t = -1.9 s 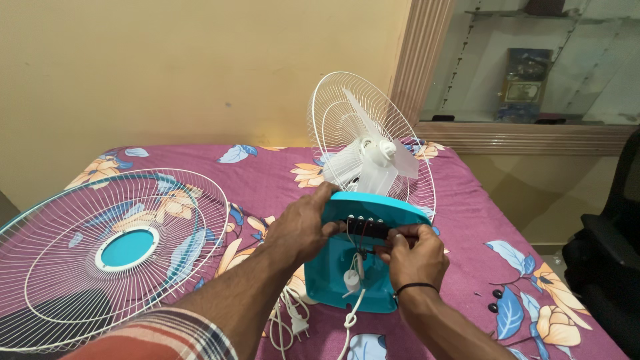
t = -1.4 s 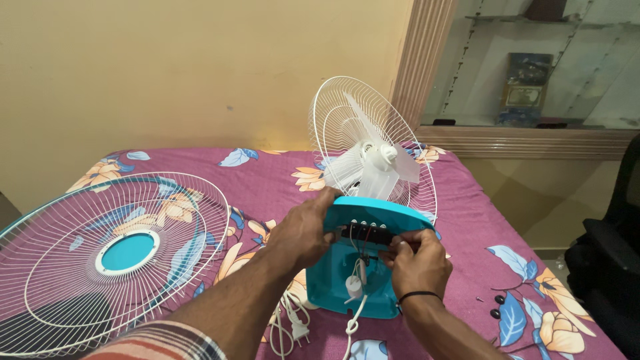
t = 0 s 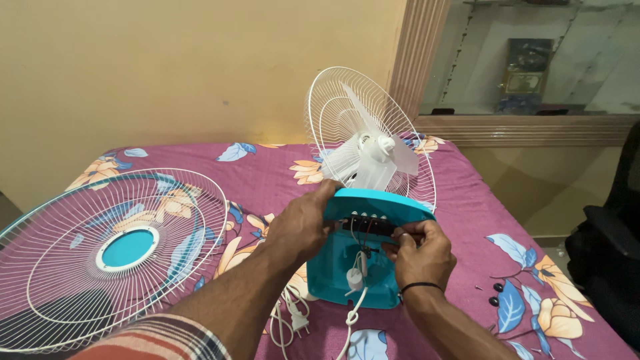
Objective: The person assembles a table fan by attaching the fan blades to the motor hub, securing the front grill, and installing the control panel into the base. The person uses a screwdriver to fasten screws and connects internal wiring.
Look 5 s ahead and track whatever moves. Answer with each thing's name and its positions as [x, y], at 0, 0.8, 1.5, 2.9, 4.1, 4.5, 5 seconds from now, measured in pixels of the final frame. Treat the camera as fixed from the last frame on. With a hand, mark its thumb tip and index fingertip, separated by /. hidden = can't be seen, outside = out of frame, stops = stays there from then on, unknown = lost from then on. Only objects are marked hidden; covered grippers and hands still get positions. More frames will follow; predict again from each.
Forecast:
table fan with teal base: [364, 205] [364, 204] [370, 206] [368, 190] [368, 178] stops
black switch panel: [370, 226] [371, 225] [368, 226] [364, 180] [369, 162] [370, 163] [380, 160]
left hand: [337, 227]/[338, 191] [338, 228]/[338, 190] [336, 228]/[334, 190] [335, 182]/[328, 134] [342, 157]/[340, 117] [337, 160]/[336, 127] [382, 162]/[371, 119]
right hand: [400, 235]/[399, 231] [403, 233]/[399, 227] [402, 252]/[431, 224] [392, 179]/[390, 165] [399, 161]/[409, 143] stops

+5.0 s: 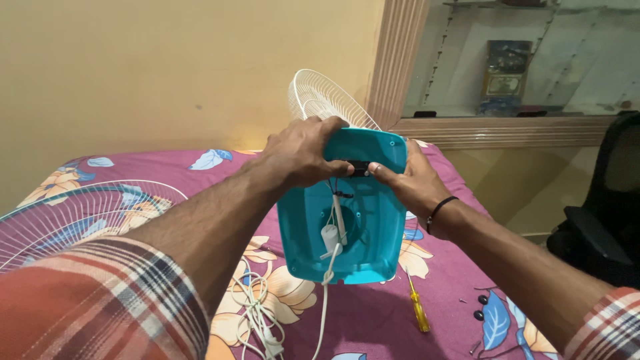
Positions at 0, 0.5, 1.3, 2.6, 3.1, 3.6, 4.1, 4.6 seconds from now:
table fan with teal base: [344, 186] [357, 210] [357, 210] [363, 207] [363, 203] [367, 208] [365, 214] [361, 213]
black switch panel: [354, 168] [360, 226] [356, 225] [355, 224] [356, 220] [354, 224] [358, 230] [354, 231]
small metal screw: [462, 300] [462, 300] [462, 300] hidden [466, 301] [521, 320] [505, 292] [461, 273]
left hand: [354, 171]/[343, 123] [355, 234]/[342, 200] [356, 235]/[338, 196] [358, 230]/[348, 185] [358, 229]/[346, 184] [358, 233]/[345, 190] [363, 240]/[341, 196] [354, 239]/[335, 200]
right hand: [372, 166]/[385, 149] [418, 218]/[417, 210] [521, 349]/[516, 342] [468, 300]/[466, 293] [470, 306]/[467, 299] [519, 320]/[513, 315] [505, 287]/[503, 290] [460, 269]/[460, 264]

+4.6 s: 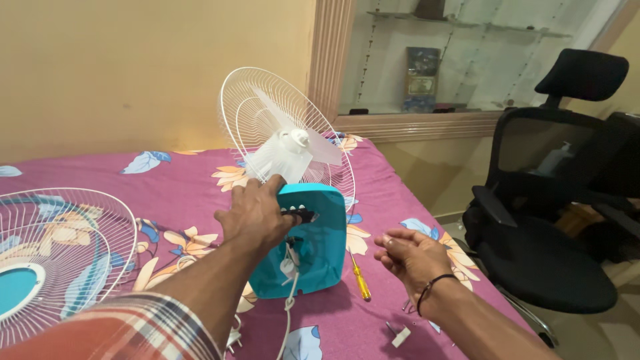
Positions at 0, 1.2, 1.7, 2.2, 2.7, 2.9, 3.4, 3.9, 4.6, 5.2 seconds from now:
table fan with teal base: [304, 200] [271, 195] [274, 192] [274, 191] [276, 193] [278, 191] [281, 193] [286, 189] stops
black switch panel: [299, 216] [278, 211] [281, 212] [283, 211] [284, 212] [285, 211] [289, 212] [294, 209] stops
small metal screw: [387, 240] [294, 211] [302, 211] [301, 209] [303, 211] [306, 210] [311, 215] stops
left hand: [299, 223]/[281, 190] [275, 220]/[258, 193] [278, 216]/[258, 191] [276, 218]/[258, 190] [279, 218]/[266, 183] [279, 216]/[274, 177] [282, 217]/[273, 186] [295, 211]/[276, 179] [289, 221]/[276, 186] [294, 211]/[279, 191]
right hand: [387, 239]/[388, 235] [302, 217]/[301, 214] [310, 217]/[308, 213] [308, 212]/[305, 214] [310, 214]/[307, 216] [312, 213]/[309, 218] [316, 217]/[309, 222] [318, 213]/[311, 223] [316, 211]/[308, 222] [322, 215]/[316, 220]

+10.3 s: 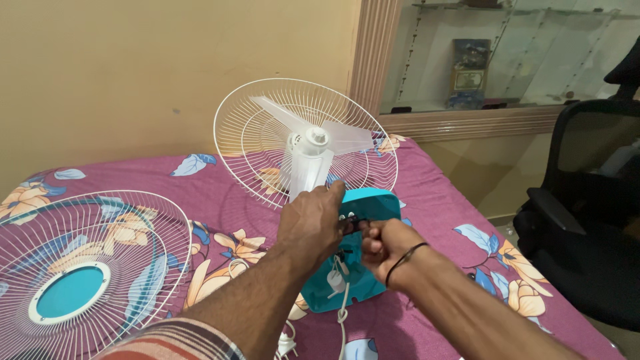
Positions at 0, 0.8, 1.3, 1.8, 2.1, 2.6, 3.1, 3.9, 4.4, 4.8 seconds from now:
table fan with teal base: [346, 202] [345, 202] [346, 202] [347, 203] [346, 201] [344, 202] [350, 204] [373, 207] [369, 208] [366, 209]
black switch panel: [353, 224] [354, 223] [353, 225] [354, 225] [354, 225] [353, 225] [359, 228] [381, 230] stops
left hand: [350, 223]/[337, 198] [350, 226]/[336, 197] [348, 225]/[336, 199] [352, 227]/[337, 197] [351, 226]/[338, 195] [352, 228]/[336, 199] [352, 230]/[340, 192] [389, 230]/[365, 189] [388, 235]/[368, 187] [445, 242]/[432, 201]
right hand: [368, 225]/[369, 223] [371, 221]/[372, 232] [372, 229]/[375, 225] [372, 228]/[375, 237] [373, 224]/[368, 235] [396, 241]/[388, 252] [472, 297]/[461, 298] [520, 281]/[503, 281] [524, 287]/[510, 289] [547, 288]/[532, 287]

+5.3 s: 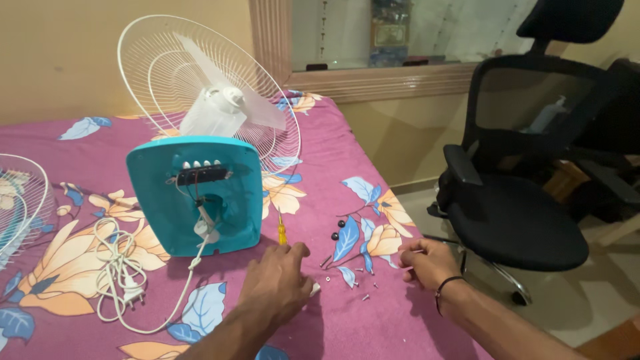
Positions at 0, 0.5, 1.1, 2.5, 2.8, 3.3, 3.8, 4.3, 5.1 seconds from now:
small metal screw: [375, 286] [375, 286] [372, 279] [164, 184] [176, 185] [188, 180] [190, 180] [194, 178] hidden
left hand: [309, 278]/[304, 252] [322, 278]/[318, 262] [319, 271]/[312, 255] [152, 188]/[152, 181] [171, 194]/[173, 188] [181, 185]/[185, 181] [184, 184]/[185, 181] [188, 181]/[194, 180] [165, 180]/[128, 176]
right hand: [403, 257]/[400, 254] [390, 278]/[387, 271] [378, 284]/[374, 279] [298, 224]/[300, 221] [260, 197]/[263, 198] [237, 187]/[245, 169] [242, 189]/[252, 174] [243, 184]/[248, 180] [224, 188]/[229, 190]

